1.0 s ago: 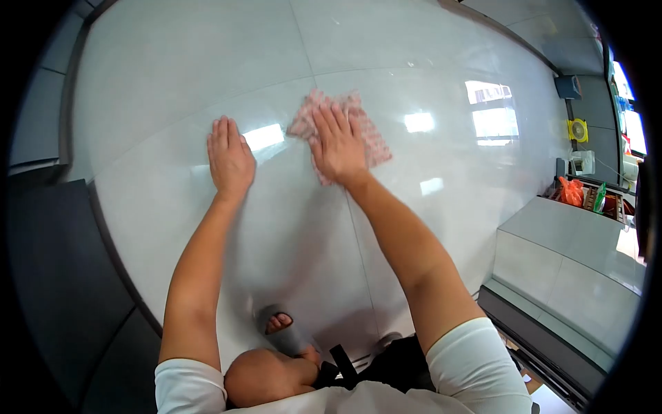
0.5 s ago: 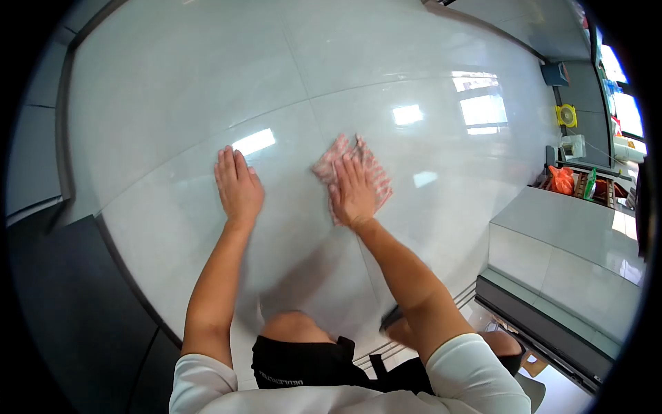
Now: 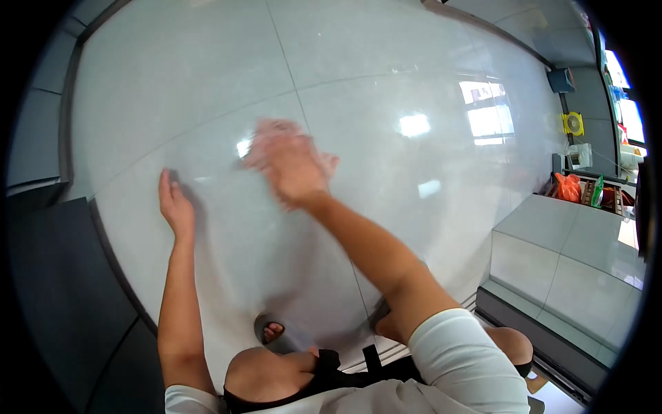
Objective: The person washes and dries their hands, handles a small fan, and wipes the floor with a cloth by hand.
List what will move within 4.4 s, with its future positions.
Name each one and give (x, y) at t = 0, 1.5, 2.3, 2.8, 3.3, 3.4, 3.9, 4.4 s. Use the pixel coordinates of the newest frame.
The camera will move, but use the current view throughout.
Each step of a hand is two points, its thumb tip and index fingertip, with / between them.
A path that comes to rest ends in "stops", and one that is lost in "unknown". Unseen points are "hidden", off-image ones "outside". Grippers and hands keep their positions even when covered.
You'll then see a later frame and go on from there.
pink patterned cloth: (289, 160) (321, 105) (327, 95) (181, 137) (244, 129) (185, 139) (211, 64) (154, 87)
left hand: (173, 186)/(166, 169) (192, 170)/(173, 161) (187, 173)/(170, 162) (142, 196)/(129, 190) (141, 196)/(127, 188) (139, 199)/(127, 189) (142, 186)/(129, 174) (143, 134)/(130, 127)
right hand: (271, 168)/(268, 147) (306, 109)/(315, 86) (312, 94)/(316, 76) (168, 156)/(162, 135) (226, 140)/(233, 111) (172, 159)/(168, 134) (197, 70)/(201, 47) (141, 105)/(134, 93)

